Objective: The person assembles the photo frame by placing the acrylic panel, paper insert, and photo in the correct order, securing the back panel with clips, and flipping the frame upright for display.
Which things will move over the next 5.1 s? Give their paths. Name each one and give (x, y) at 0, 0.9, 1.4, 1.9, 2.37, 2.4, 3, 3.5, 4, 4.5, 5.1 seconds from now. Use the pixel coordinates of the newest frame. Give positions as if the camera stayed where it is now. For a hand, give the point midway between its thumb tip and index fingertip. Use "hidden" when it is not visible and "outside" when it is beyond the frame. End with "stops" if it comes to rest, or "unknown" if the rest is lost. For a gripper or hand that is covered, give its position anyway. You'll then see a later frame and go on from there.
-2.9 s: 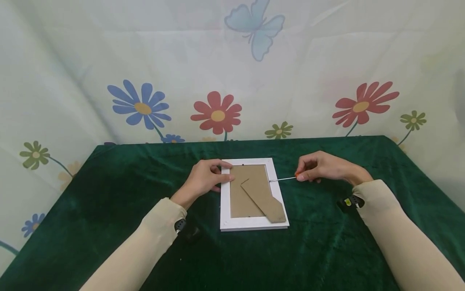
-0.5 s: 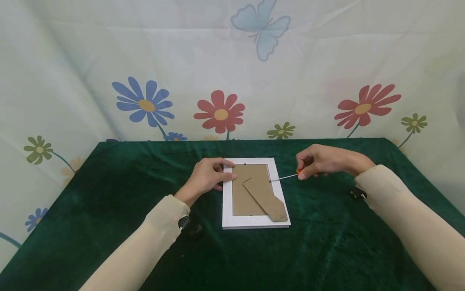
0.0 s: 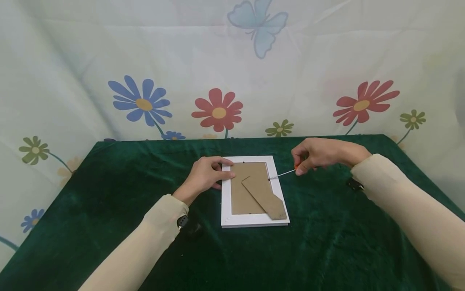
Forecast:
orange-handled screwdriver: (292, 171) (288, 167) (292, 170) (287, 164) (270, 157) (270, 157) (271, 162) (267, 161) stops
right hand: (291, 170) (286, 166) (289, 170) (285, 165) (268, 159) (267, 159) (269, 162) (264, 161) (264, 162) (265, 165) (265, 167)

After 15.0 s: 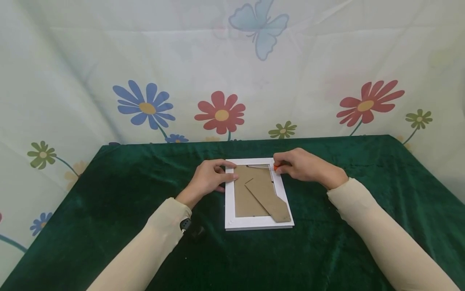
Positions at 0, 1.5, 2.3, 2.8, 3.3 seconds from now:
orange-handled screwdriver: (272, 167) (267, 173) (261, 176) stops
right hand: (271, 170) (266, 172) (259, 176) (259, 178) (259, 180)

